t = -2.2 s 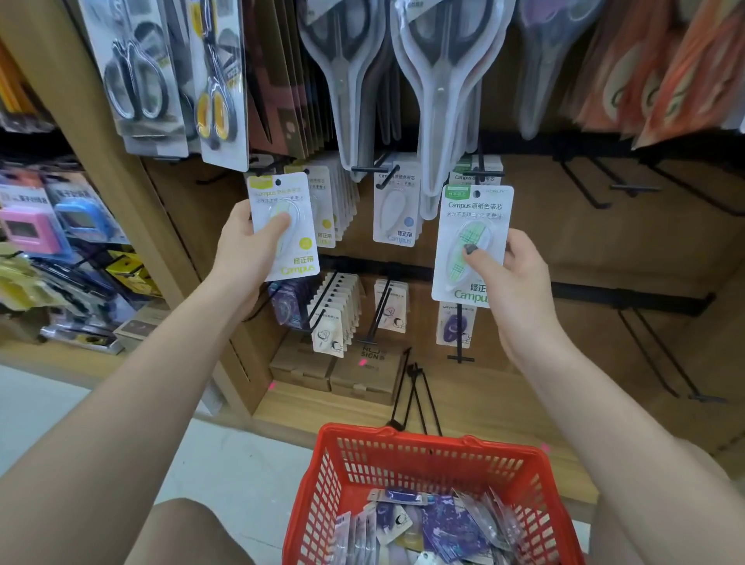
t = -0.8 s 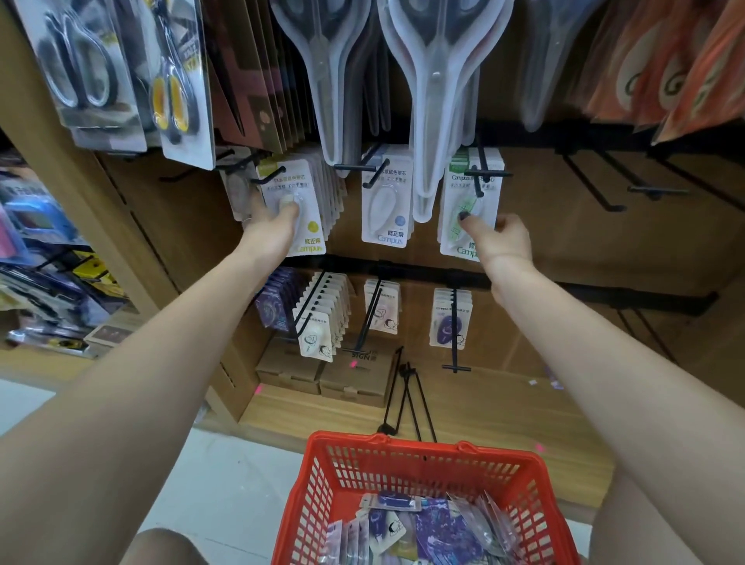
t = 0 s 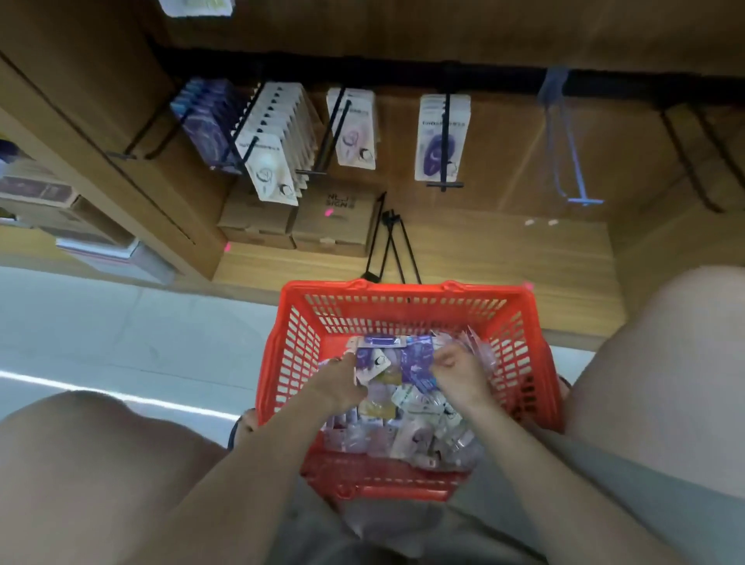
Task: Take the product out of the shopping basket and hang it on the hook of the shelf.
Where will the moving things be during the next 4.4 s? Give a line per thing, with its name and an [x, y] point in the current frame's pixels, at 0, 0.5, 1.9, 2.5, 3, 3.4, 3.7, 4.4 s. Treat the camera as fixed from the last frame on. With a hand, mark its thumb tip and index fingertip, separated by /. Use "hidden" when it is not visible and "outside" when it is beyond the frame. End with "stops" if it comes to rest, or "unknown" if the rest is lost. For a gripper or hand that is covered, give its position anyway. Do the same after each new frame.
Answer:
purple Campus correction tape pack: hidden hidden [341, 388] [350, 384] [354, 376] [374, 358] [374, 344] [345, 316]
left hand: [364, 386]/[350, 360] [349, 420]/[327, 378] [347, 383]/[325, 404] [365, 385]/[355, 388] [365, 375]/[358, 375] [390, 362]/[374, 350] [389, 345]/[375, 337] [368, 310]/[373, 304]
right hand: [434, 365]/[432, 360] [430, 431]/[433, 416] [342, 381]/[352, 382] [361, 392]/[362, 388] [372, 399]/[367, 394] [453, 384]/[452, 367] [467, 377]/[454, 359] [391, 378]/[370, 332]

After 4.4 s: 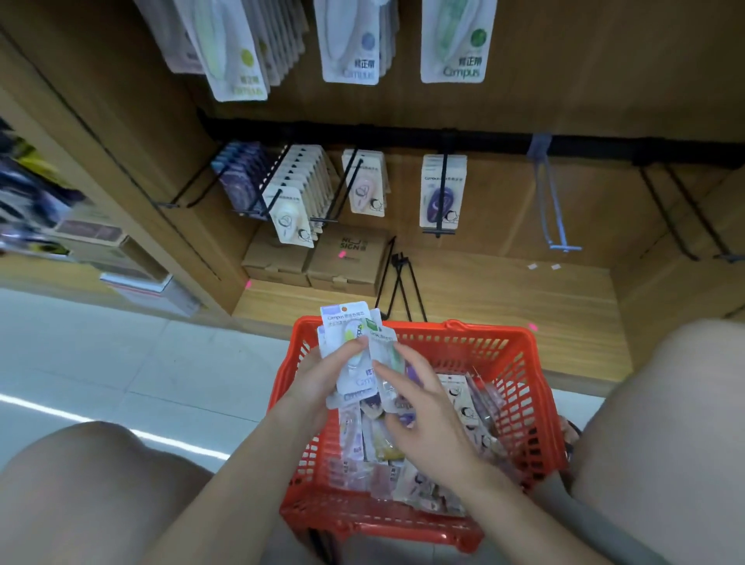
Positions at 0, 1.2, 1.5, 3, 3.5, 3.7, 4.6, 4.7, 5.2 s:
purple Campus correction tape pack: [349, 347] [290, 271] [287, 262] [425, 210] [329, 209] [327, 205] [675, 24] [679, 12] outside
purple Campus correction tape pack: hidden hidden hidden [355, 216] [271, 217] [257, 214] [488, 96] [493, 94] [512, 64]
green Campus correction tape pack: [390, 365] [363, 300] hidden hidden hidden hidden [530, 127] [534, 125] [542, 107]
left hand: [370, 341]/[376, 337] [330, 273]/[328, 263] [331, 264]/[327, 249] [379, 187]/[374, 192] [312, 195]/[308, 177] [298, 193]/[284, 175] [525, 70]/[457, 96] [532, 70]/[460, 96] [537, 58]/[474, 75]
right hand: [390, 408]/[371, 362] [371, 253]/[337, 259] [323, 253]/[317, 256] [439, 199]/[425, 202] [356, 192]/[343, 191] [358, 186]/[347, 178] [649, 55]/[643, 30] [647, 48]/[650, 12] [653, 43]/[667, 23]

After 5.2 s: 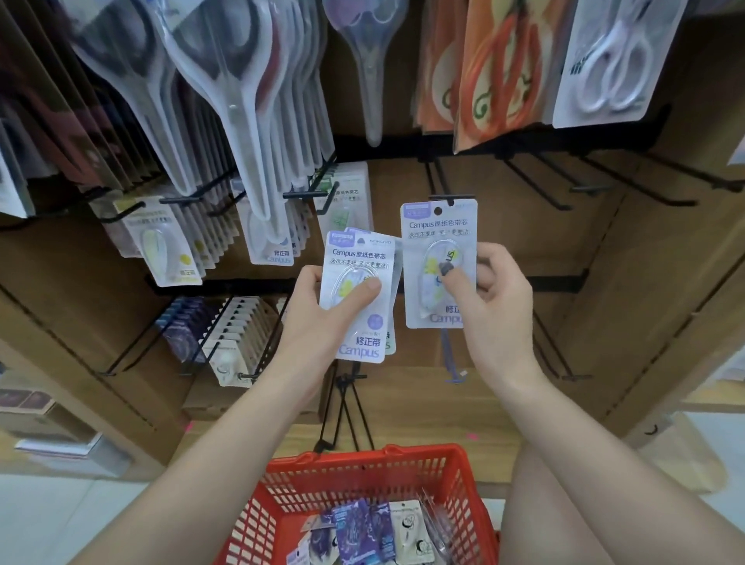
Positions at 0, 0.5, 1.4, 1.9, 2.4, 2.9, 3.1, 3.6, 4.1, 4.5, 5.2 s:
purple Campus correction tape pack: [440, 263] [433, 230] [407, 193] [407, 193] [407, 193] hidden hidden hidden hidden hidden hidden
purple Campus correction tape pack: [356, 295] [358, 281] [347, 295] [380, 296] [425, 266] [416, 214] [424, 206] [401, 196] stops
purple Campus correction tape pack: hidden hidden hidden [358, 291] [363, 285] [370, 293] [373, 293] [380, 297] [407, 297] [432, 276] [444, 264]
green Campus correction tape pack: [393, 303] [389, 298] hidden hidden [366, 346] [334, 261] [332, 257] [339, 261] [343, 284] [340, 275] [342, 266]
left hand: [378, 282]/[349, 278] [370, 272]/[346, 272] [385, 300]/[357, 276] [335, 275]/[354, 277] [335, 263]/[341, 276] [345, 274]/[335, 275] [343, 273]/[330, 271] [349, 276]/[330, 271] [330, 289]/[324, 263] [327, 279]/[304, 250] [329, 273]/[302, 251]
right hand: [448, 268]/[451, 259] [439, 231]/[440, 239] [369, 298]/[381, 304] [410, 289]/[402, 279] [447, 250]/[440, 241] [428, 205]/[427, 214] [433, 205]/[441, 213] [379, 289]/[370, 273] [408, 296]/[393, 272] [429, 278]/[434, 254] [444, 253]/[448, 233]

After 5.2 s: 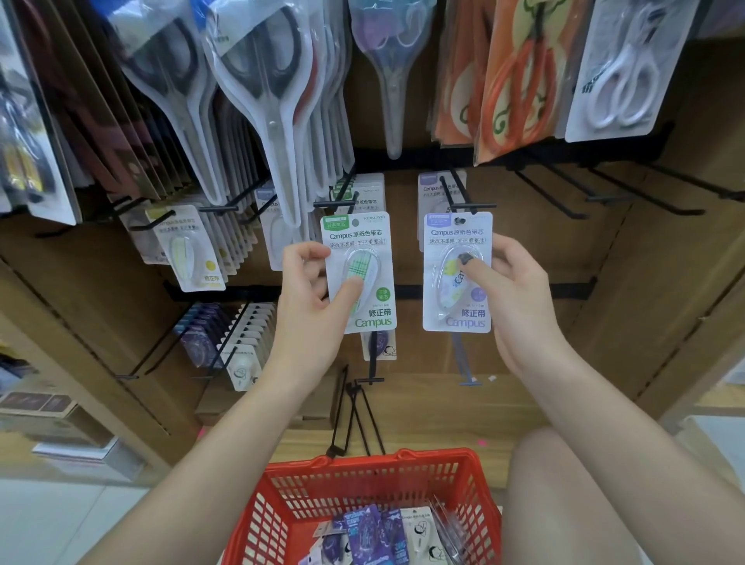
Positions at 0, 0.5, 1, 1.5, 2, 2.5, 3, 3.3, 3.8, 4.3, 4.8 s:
purple Campus correction tape pack: [456, 271] [450, 254] [447, 250] [443, 219] stops
green Campus correction tape pack: [360, 273] [355, 269] [355, 262] [363, 229] [363, 241] stops
left hand: [354, 278]/[331, 257] [350, 271]/[329, 251] [348, 263]/[327, 243] [353, 237]/[337, 221] [341, 305]/[325, 281] [323, 552]/[317, 530] outside outside outside outside outside
right hand: [464, 259]/[466, 241] [456, 245]/[457, 229] [454, 244]/[455, 226] [450, 218]/[446, 211] [452, 290]/[474, 272] [385, 555]/[390, 549] outside outside outside outside outside

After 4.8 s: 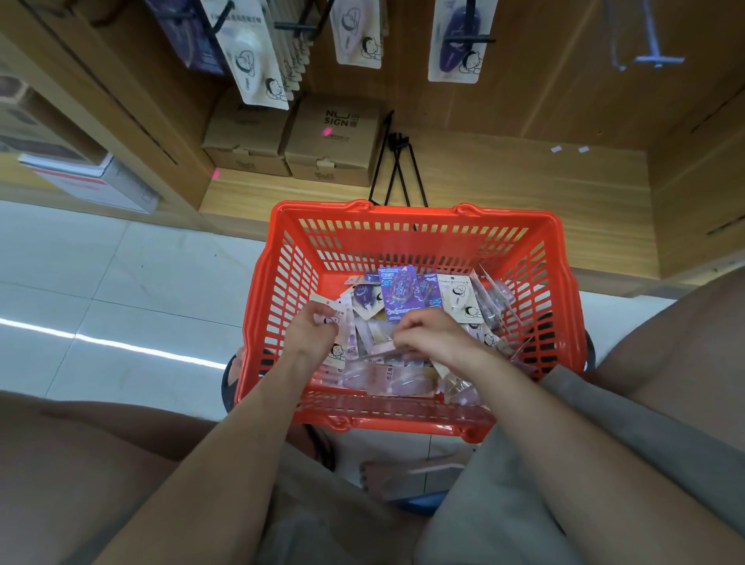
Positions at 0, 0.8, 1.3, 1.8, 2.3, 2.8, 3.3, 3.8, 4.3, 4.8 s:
white cartoon correction tape pack: [332, 330] [338, 320] [316, 297] [322, 253] [313, 125] [310, 99] [308, 111] [299, 89] [301, 77] [304, 76]
white cartoon correction tape pack: [384, 344] [354, 322] [337, 323] [338, 297] [333, 185] [298, 169] [262, 150] [237, 131] [240, 129] [248, 121]
pink and yellow correction tape pack: hidden hidden [385, 378] [387, 365] [452, 208] [357, 175] [345, 154] [329, 137] stops
left hand: [326, 327]/[331, 315] [361, 322]/[341, 306] [340, 315]/[309, 295] [337, 290]/[312, 264] [344, 178]/[299, 139] [313, 108]/[309, 107] [255, 126]/[248, 117] [240, 110]/[220, 99] [243, 111]/[222, 96] [255, 102]/[231, 88]
right hand: [392, 341]/[391, 344] [378, 346]/[377, 318] [411, 387]/[396, 354] [407, 372]/[391, 353] [461, 214]/[429, 204] [362, 182]/[352, 162] [347, 164]/[349, 152] [332, 147]/[336, 135] [330, 148]/[335, 130] [335, 149]/[339, 129]

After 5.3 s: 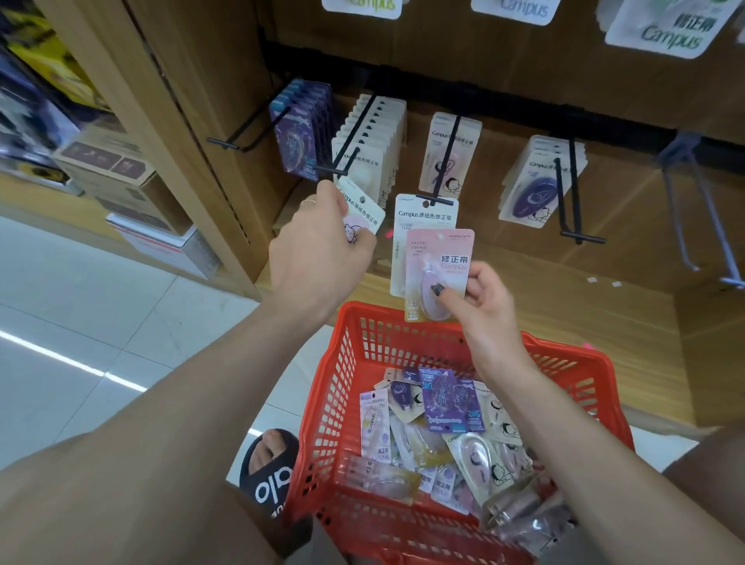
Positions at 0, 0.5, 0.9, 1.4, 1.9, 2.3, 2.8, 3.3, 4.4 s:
white cartoon correction tape pack: [419, 233] [418, 234] [423, 229] [423, 225] [441, 181] [446, 159] stops
white cartoon correction tape pack: [356, 227] [376, 222] [391, 219] [388, 224] [385, 228] [396, 237] [429, 257] [428, 245] [424, 228]
pink and yellow correction tape pack: [438, 275] [438, 273] [438, 267] [437, 261] [452, 212] [468, 214] [542, 289] [622, 303] [663, 305]
left hand: [364, 223]/[340, 209] [405, 222]/[395, 231] [405, 219]/[388, 225] [399, 208]/[386, 218] [387, 220]/[373, 211] [403, 222]/[384, 211] [429, 252]/[405, 234] [429, 236]/[407, 220] [426, 229]/[404, 210]
right hand: [435, 289]/[442, 271] [436, 284]/[442, 260] [436, 279]/[439, 256] [438, 269]/[441, 248] [447, 220]/[452, 199] [463, 216]/[469, 197] [537, 301]/[544, 276] [610, 309]/[623, 291] [658, 303]/[715, 283]

